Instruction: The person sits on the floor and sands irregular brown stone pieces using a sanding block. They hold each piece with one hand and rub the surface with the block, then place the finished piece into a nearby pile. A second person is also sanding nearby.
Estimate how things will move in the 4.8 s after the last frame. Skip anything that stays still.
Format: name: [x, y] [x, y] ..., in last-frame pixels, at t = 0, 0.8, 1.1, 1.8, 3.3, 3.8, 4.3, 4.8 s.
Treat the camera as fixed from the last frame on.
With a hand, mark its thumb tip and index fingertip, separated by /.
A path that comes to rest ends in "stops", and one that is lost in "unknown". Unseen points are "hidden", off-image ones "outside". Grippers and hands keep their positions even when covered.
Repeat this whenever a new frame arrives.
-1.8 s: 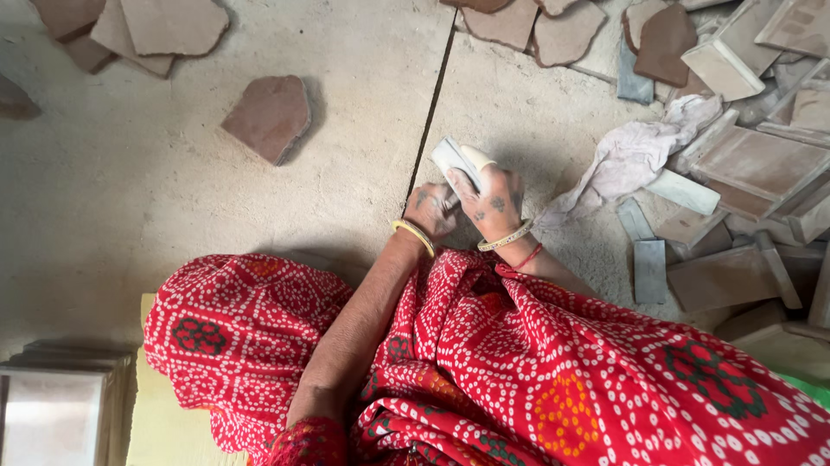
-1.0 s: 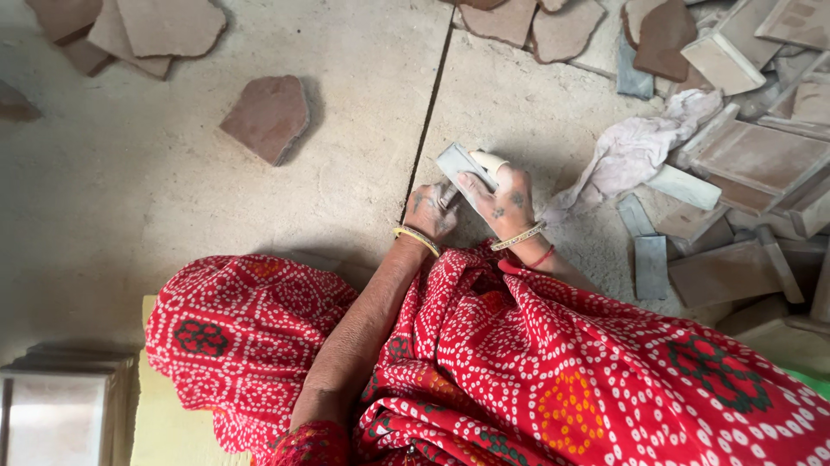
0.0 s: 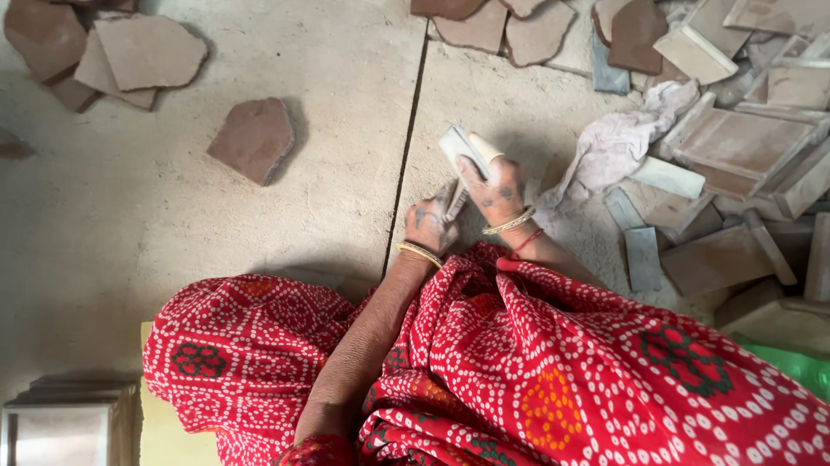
grey rectangular sanding block: [463, 153] [480, 159] [445, 178] [450, 163] [441, 185] [445, 184] [452, 183] [473, 184]
thin brown stone piece: [456, 201] [453, 190] [443, 214] [460, 196] [447, 217] [447, 215] [453, 216] [456, 209]
left hand: [451, 220]/[450, 193] [456, 211]/[451, 198] [451, 229]/[447, 222] [453, 224]/[443, 186] [453, 234]/[460, 208] [448, 235]/[460, 194] [455, 234]/[474, 208] [451, 233]/[476, 192]
right hand: [459, 162]/[470, 155] [486, 152]/[489, 141] [445, 180]/[456, 162] [457, 161]/[460, 157] [448, 187]/[453, 180] [450, 185]/[458, 166] [455, 186]/[466, 172] [475, 184]/[484, 166]

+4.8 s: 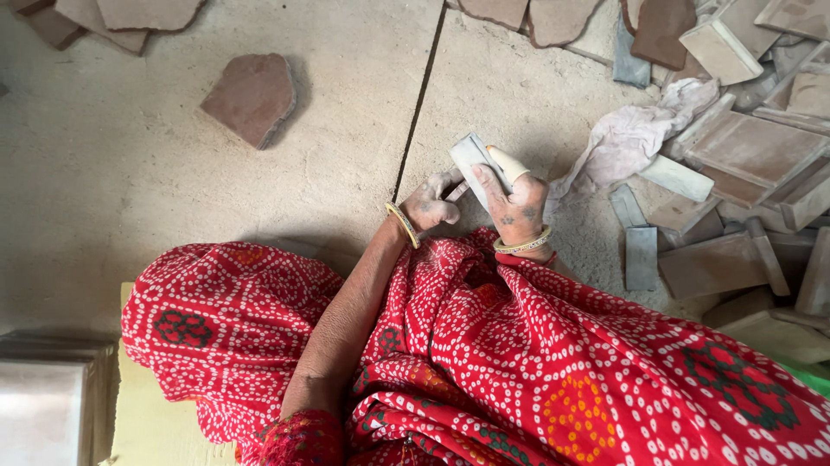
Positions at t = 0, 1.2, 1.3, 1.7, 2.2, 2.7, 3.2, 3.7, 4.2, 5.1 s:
grey rectangular sanding block: [477, 168] [480, 179] [476, 172] [461, 162] [492, 154] [486, 158] [485, 163] [506, 166] [479, 163] [479, 172]
left hand: [449, 217]/[478, 177] [464, 211]/[486, 188] [468, 213]/[482, 197] [456, 213]/[471, 179] [439, 227]/[462, 174] [446, 233]/[477, 179] [444, 225]/[478, 174] [441, 225]/[474, 176] [446, 226]/[477, 181] [446, 229]/[475, 173]
right hand: [479, 168]/[490, 150] [479, 180]/[490, 161] [477, 173]/[488, 154] [468, 163]/[479, 147] [498, 146]/[501, 141] [484, 161]/[494, 167] [491, 160]/[501, 147] [508, 163]/[510, 147] [478, 165]/[486, 168] [482, 176]/[489, 159]

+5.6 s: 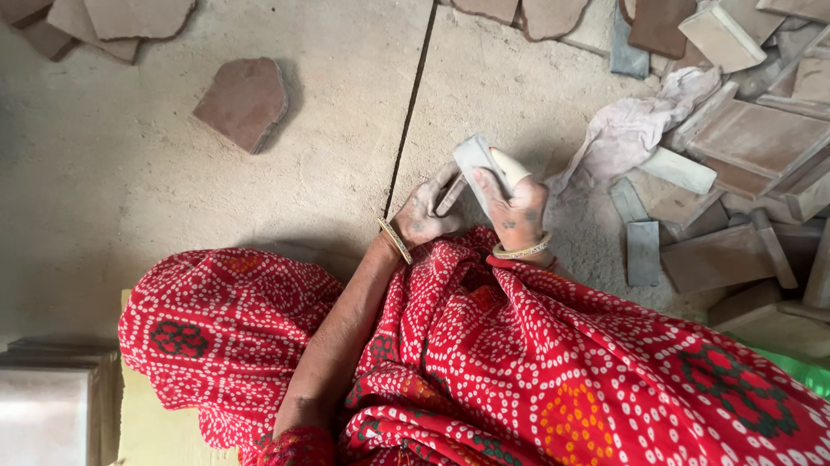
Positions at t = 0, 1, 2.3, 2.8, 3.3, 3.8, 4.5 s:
grey rectangular sanding block: [480, 170] [487, 188] [450, 152] [447, 148] [437, 150] [437, 145] [431, 160]
thin brown stone piece: [451, 194] [438, 178] [459, 193] [458, 189] [447, 190] [442, 184] [446, 195]
left hand: [459, 225]/[470, 160] [445, 214]/[455, 151] [470, 211]/[468, 171] [467, 206]/[474, 182] [457, 210]/[453, 168] [445, 209]/[448, 155] [441, 209]/[443, 203]
right hand: [483, 172]/[488, 155] [488, 191]/[488, 172] [458, 151]/[461, 154] [459, 142]/[471, 141] [449, 141]/[448, 146] [451, 139]/[449, 143] [446, 152]/[453, 155]

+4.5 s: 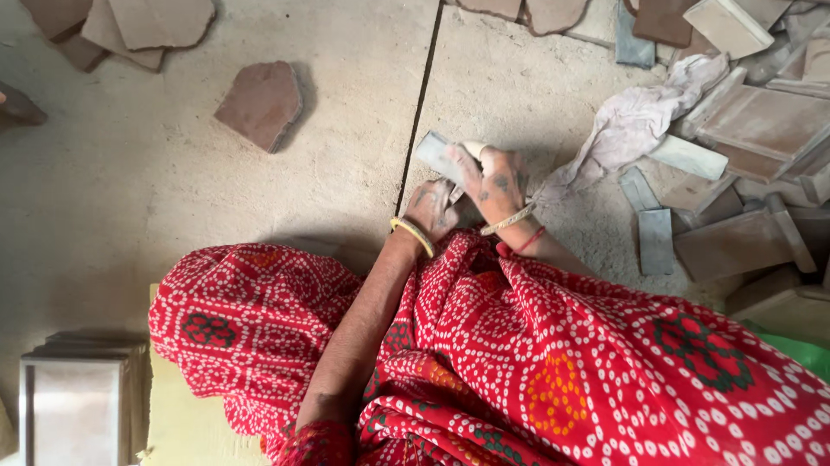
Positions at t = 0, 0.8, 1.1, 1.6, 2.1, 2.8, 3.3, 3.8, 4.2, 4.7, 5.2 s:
grey rectangular sanding block: [441, 157] [449, 145] [445, 155] [467, 158] [466, 152] [462, 159] [480, 181] [439, 169] [441, 159] [443, 162] [462, 143]
thin brown stone piece: [456, 193] [451, 189] [445, 191] [447, 188] [462, 195] [450, 187] [445, 170] [446, 200] [459, 196] stops
left hand: [452, 206]/[454, 200] [458, 202]/[458, 180] [449, 203]/[463, 190] [464, 198]/[470, 179] [454, 207]/[475, 196] [443, 203]/[464, 192] [454, 191]/[455, 180] [457, 213]/[462, 198] [459, 209]/[461, 198] [458, 207]/[463, 189] [459, 220]/[460, 164]
right hand: [456, 149]/[462, 152] [456, 146]/[471, 154] [452, 158]/[460, 149] [476, 159]/[481, 153] [467, 154]/[481, 154] [466, 162]/[476, 154] [486, 179]/[490, 168] [446, 169]/[451, 154] [456, 151]/[460, 149] [455, 155]/[460, 152] [474, 142]/[477, 141]

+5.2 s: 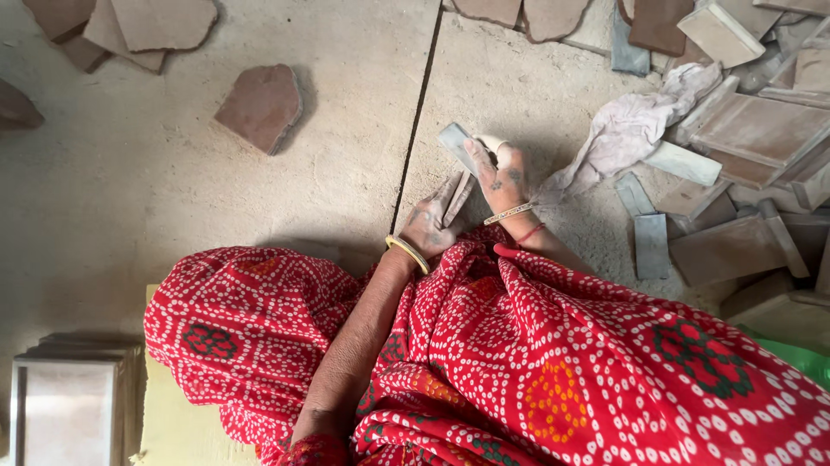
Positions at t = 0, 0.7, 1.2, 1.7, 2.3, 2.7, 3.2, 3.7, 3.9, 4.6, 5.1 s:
grey rectangular sanding block: [460, 148] [459, 178] [474, 160] [479, 159] [453, 174] [475, 165] [465, 173] [446, 180] [460, 160] [472, 154] [463, 152]
thin brown stone piece: [458, 198] [460, 207] [473, 203] [460, 197] [471, 213] [479, 210] [449, 194] [454, 161] [454, 181] [455, 182] [458, 192]
left hand: [457, 224]/[458, 168] [478, 221]/[477, 193] [457, 229]/[460, 180] [458, 229]/[466, 174] [485, 212]/[476, 194] [460, 242]/[470, 187] [445, 212]/[451, 150] [450, 209]/[460, 187] [452, 205]/[452, 154] [448, 213]/[442, 162] [449, 214]/[458, 153]
right hand: [472, 147]/[475, 146] [467, 181]/[470, 164] [482, 164]/[497, 162] [488, 160]/[488, 149] [462, 168]/[471, 162] [484, 168]/[484, 172] [474, 178]/[475, 159] [473, 201]/[474, 185] [491, 186]/[490, 172] [470, 170]/[474, 144] [464, 152]/[471, 129]

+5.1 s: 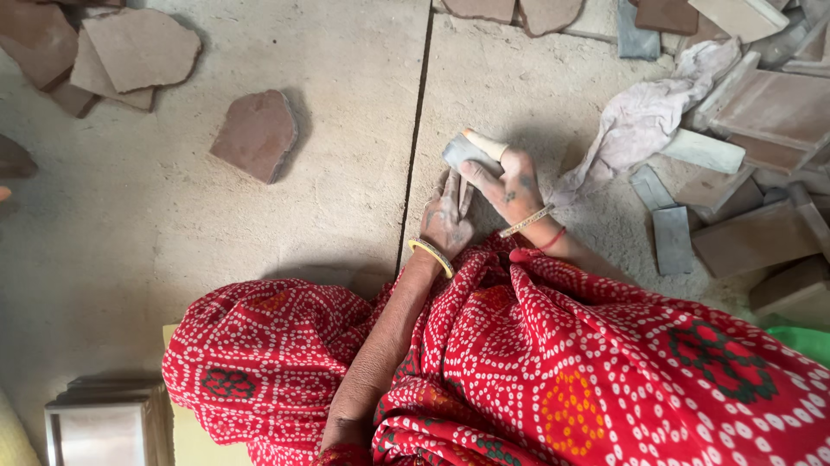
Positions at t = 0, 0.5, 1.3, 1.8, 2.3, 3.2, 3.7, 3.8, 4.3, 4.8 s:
grey rectangular sanding block: [467, 155] [474, 125] [473, 141] [471, 161] [497, 171] [457, 184] [475, 162] [477, 154] [464, 166] [471, 166]
thin brown stone piece: [466, 194] [464, 179] [461, 185] [456, 190] [465, 173] [476, 152] [471, 197] [466, 194] [446, 195] [449, 188]
left hand: [458, 217]/[462, 154] [454, 219]/[452, 155] [452, 220]/[451, 161] [457, 217]/[464, 163] [455, 214]/[460, 161] [480, 198]/[483, 195] [458, 223]/[458, 163] [452, 224]/[457, 168] [444, 214]/[444, 184] [447, 201]/[452, 169]
right hand: [469, 155]/[474, 129] [468, 140]/[473, 136] [469, 150]/[491, 140] [470, 169]/[478, 150] [492, 170]/[503, 140] [469, 187]/[472, 172] [478, 163]/[484, 147] [480, 155]/[490, 143] [464, 165]/[473, 146] [471, 171]/[482, 158]

